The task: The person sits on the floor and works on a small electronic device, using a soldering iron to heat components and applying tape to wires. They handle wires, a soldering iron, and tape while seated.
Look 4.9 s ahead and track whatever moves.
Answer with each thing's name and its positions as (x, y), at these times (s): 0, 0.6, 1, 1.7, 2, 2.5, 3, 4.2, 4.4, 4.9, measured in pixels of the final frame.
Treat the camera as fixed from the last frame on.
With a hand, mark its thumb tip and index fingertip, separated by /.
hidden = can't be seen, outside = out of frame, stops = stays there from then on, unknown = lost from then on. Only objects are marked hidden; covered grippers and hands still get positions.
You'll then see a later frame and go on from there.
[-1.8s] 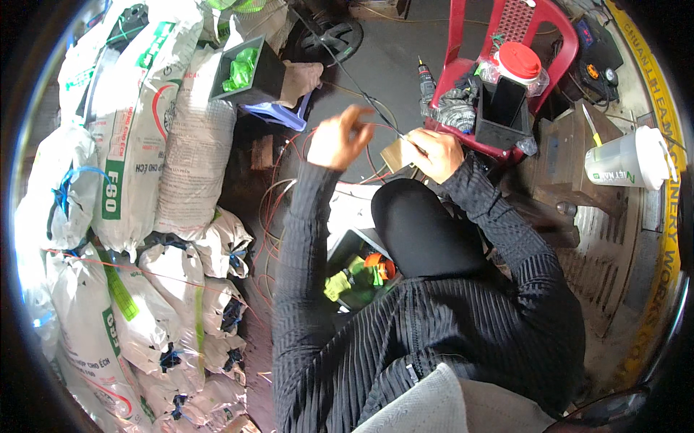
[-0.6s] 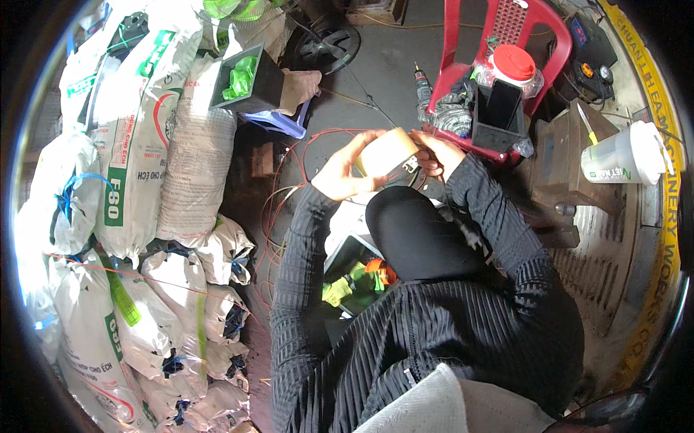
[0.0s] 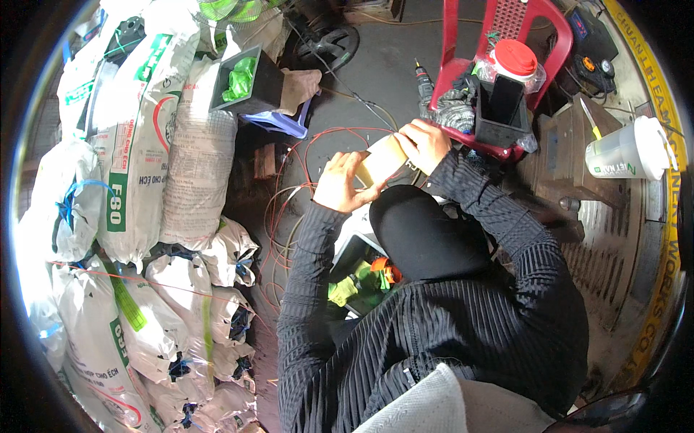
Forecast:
roll of clear yellowish tape: (382, 160) (390, 168) (412, 119) (380, 159) (370, 165) (383, 164) (385, 160) (387, 173) (383, 176) (385, 166)
black cable with taped splice: (395, 131) (382, 142) (400, 143) (392, 130) (383, 130) (389, 130) (375, 138) (397, 144) (386, 140) (377, 144)
left hand: (379, 186)/(366, 157) (399, 129)/(396, 132) (411, 107)/(411, 95) (371, 150)/(372, 147) (353, 162)/(355, 176) (366, 156)/(373, 168) (393, 130)/(392, 123) (373, 177)/(379, 175) (377, 183)/(382, 177) (355, 144)/(347, 145)
right hand: (401, 136)/(402, 134) (401, 151)/(398, 146) (412, 148)/(415, 142) (395, 128)/(389, 136) (382, 131)/(379, 136) (390, 136)/(394, 130) (384, 146)/(383, 140) (413, 149)/(401, 147) (392, 146)/(388, 146) (392, 150)/(391, 144)

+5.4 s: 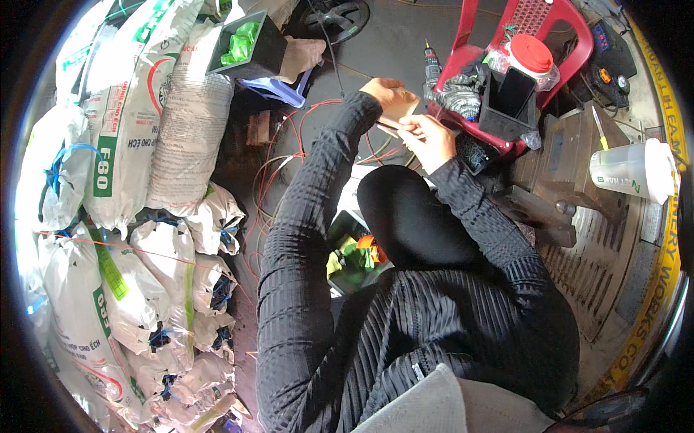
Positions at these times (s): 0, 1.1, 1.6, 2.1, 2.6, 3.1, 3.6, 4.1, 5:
roll of clear yellowish tape: (399, 109) (363, 159) (377, 163) (395, 147) (418, 134) (434, 120) (412, 116) (438, 117) (386, 165)
black cable with taped splice: (391, 127) (371, 116) (373, 102) (380, 111) (409, 111) (409, 121) (391, 136) (422, 148) (388, 118)
left hand: (410, 98)/(401, 90) (357, 167)/(360, 168) (371, 151)/(372, 154) (394, 130)/(393, 123) (419, 113)/(416, 101) (423, 129)/(426, 98) (433, 117)/(410, 105) (435, 132)/(426, 92) (386, 168)/(383, 161)
right hand: (403, 133)/(404, 124) (370, 118)/(369, 122) (373, 107)/(374, 109) (389, 120)/(382, 107) (419, 121)/(425, 115) (424, 131)/(416, 126) (401, 139)/(397, 136) (416, 137)/(407, 134) (400, 124)/(400, 119)

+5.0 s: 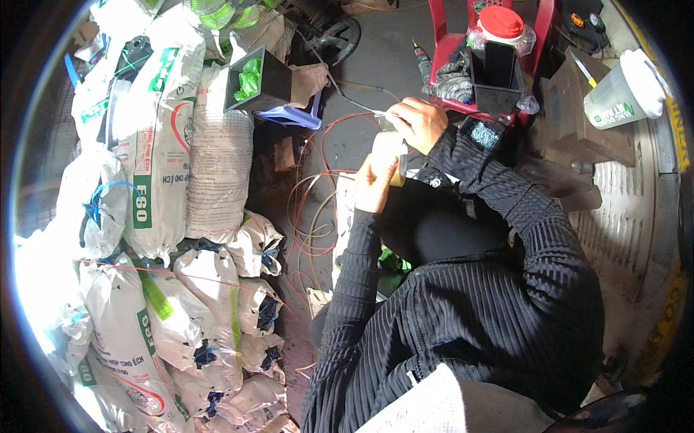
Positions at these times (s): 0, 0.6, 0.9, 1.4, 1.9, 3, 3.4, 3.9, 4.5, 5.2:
roll of clear yellowish tape: (390, 158) (390, 149) (410, 123) (422, 114) (367, 175) (391, 156) (421, 109) (395, 136) (383, 183) (400, 134)
black cable with taped splice: (381, 115) (380, 128) (388, 138) (397, 137) (370, 135) (382, 137) (414, 139) (376, 107) (379, 130) (382, 118)
left hand: (391, 160)/(388, 156) (396, 122)/(386, 122) (415, 119)/(411, 108) (418, 129)/(403, 98) (347, 186)/(359, 174) (404, 130)/(390, 128) (432, 104)/(397, 84) (413, 162)/(402, 151) (371, 187)/(377, 182) (411, 169)/(398, 156)
right hand: (393, 117)/(392, 114) (387, 134)/(390, 129) (393, 148)/(393, 138) (405, 140)/(400, 144) (391, 132)/(381, 137) (398, 144)/(394, 139) (415, 143)/(416, 138) (412, 141)/(403, 133) (391, 130)/(386, 134) (399, 126)/(397, 122)

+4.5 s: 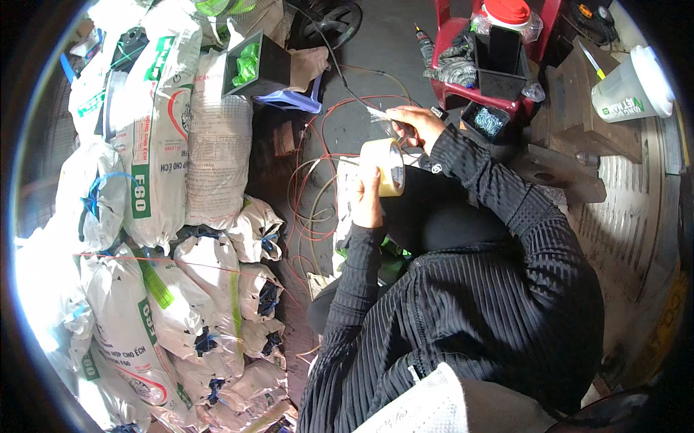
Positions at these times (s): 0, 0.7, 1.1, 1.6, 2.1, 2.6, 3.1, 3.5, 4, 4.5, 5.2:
roll of clear yellowish tape: (383, 168) (400, 118) (405, 125) (452, 83) (404, 140) (395, 143) (403, 137) (408, 114) (443, 80) (395, 147) (403, 141)
black cable with taped splice: (378, 114) (382, 101) (395, 110) (430, 123) (399, 101) (394, 106) (387, 103) (396, 115) (418, 146) (402, 110) (394, 109)
left hand: (371, 172)/(377, 167) (412, 154)/(398, 140) (418, 101)/(407, 104) (453, 85)/(447, 62) (402, 167)/(406, 154) (389, 139)/(391, 140) (404, 120)/(399, 125) (404, 69)/(389, 69) (461, 88)/(428, 56) (406, 168)/(376, 142) (400, 157)/(392, 149)
right hand: (391, 113)/(386, 117) (400, 109)/(398, 105) (402, 116)/(401, 109) (434, 125)/(437, 123) (419, 114)/(410, 112) (402, 115)/(398, 111) (397, 110)/(399, 107) (400, 122)/(406, 119) (422, 138)/(420, 135) (424, 110)/(417, 115) (406, 117)/(406, 115)

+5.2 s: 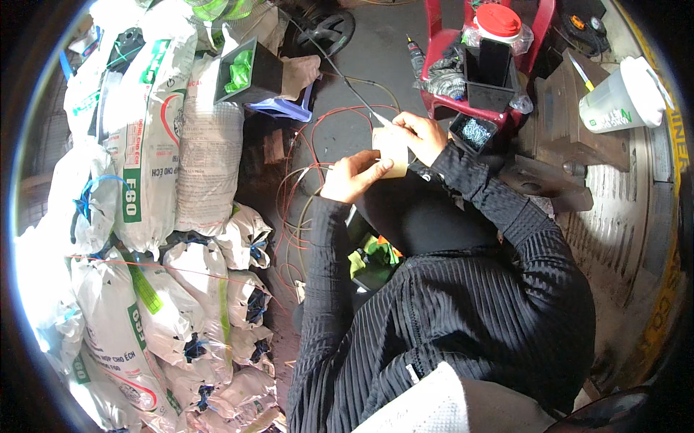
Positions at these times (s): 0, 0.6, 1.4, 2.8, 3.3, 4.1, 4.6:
roll of clear yellowish tape: (390, 153) (392, 132) (373, 153) (394, 132) (398, 131) (372, 164) (372, 152)
black cable with taped splice: (383, 121) (393, 127) (370, 121) (386, 106) (394, 119) (371, 129) (359, 100)
left hand: (387, 169)/(380, 160) (413, 123)/(398, 117) (385, 179)/(370, 166) (357, 121)/(354, 108) (422, 102)/(413, 102) (375, 165)/(371, 162) (369, 153)/(361, 161)
right hand: (394, 129)/(395, 127) (396, 133)/(398, 126) (394, 127)/(388, 133) (390, 114)/(396, 117) (390, 125)/(392, 116) (377, 122)/(381, 134) (361, 109)/(365, 113)

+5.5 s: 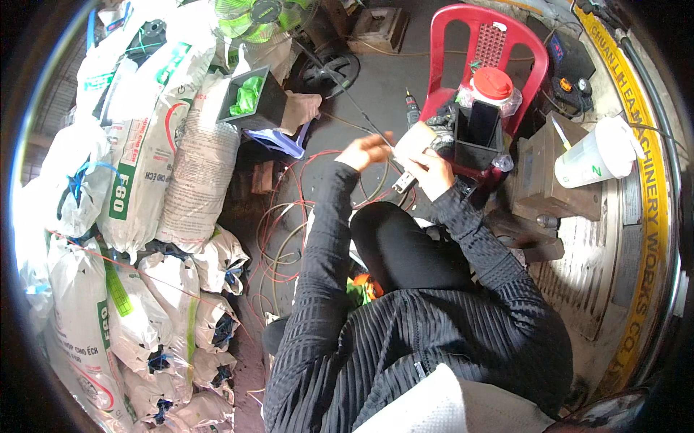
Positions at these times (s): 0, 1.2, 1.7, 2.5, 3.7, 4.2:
roll of clear yellowish tape: (415, 144) (372, 135) (354, 165) (359, 186) (349, 283) hidden
black cable with taped splice: (398, 155) (387, 153) (383, 138) (369, 150) (392, 132) (392, 144)
left hand: (383, 140)/(386, 138) (383, 170)/(375, 131) (350, 198)/(349, 167) (361, 164)/(359, 158) (337, 271)/(336, 269) (351, 267)/(349, 266)
right hand: (405, 165)/(404, 155) (393, 145)/(385, 152) (381, 152)/(376, 146) (363, 161)/(370, 160) (389, 140)/(392, 136) (392, 152)/(394, 151)

